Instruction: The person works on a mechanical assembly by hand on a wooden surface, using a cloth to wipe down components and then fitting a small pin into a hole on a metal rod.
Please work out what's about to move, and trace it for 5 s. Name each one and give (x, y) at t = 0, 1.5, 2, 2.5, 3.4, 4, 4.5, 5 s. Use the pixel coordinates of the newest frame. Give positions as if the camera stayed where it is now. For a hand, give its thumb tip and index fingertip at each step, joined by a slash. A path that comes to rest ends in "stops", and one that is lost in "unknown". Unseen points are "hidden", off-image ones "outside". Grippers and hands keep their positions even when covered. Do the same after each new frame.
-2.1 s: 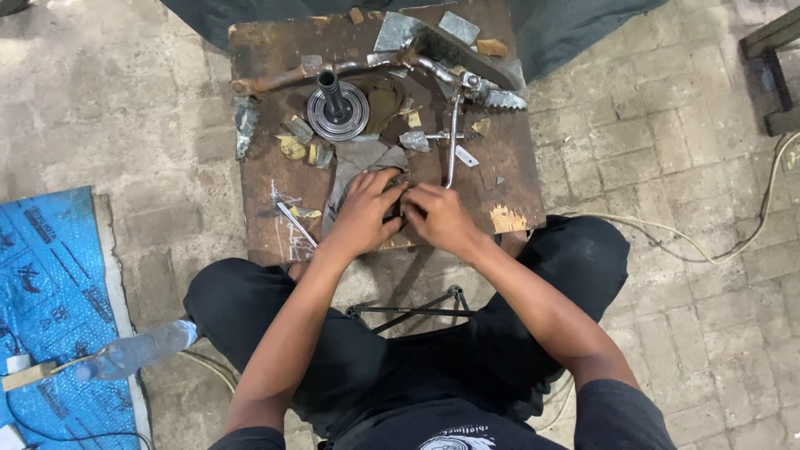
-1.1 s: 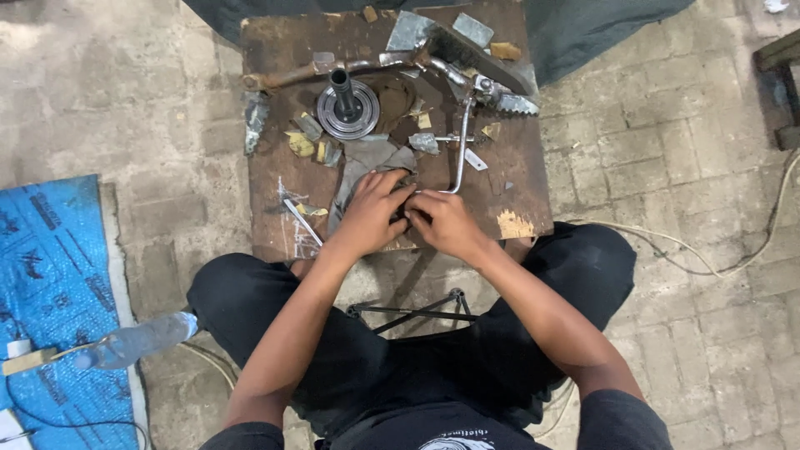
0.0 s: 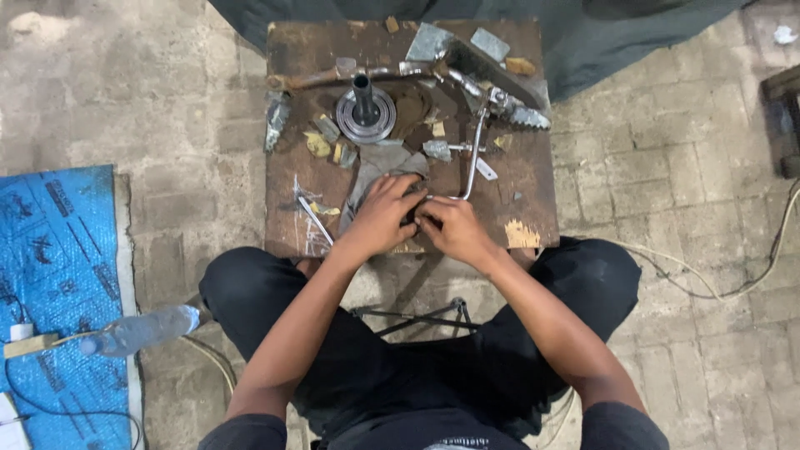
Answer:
small dark abrasive scrap: (419, 219) (422, 216) (424, 208) (427, 207) (439, 203) (432, 202) stops
right hand: (423, 221)/(421, 217) (423, 214)/(422, 210) (426, 209)/(435, 207) (429, 208)/(437, 206) (443, 202)/(443, 197) (433, 202)/(437, 196) stops

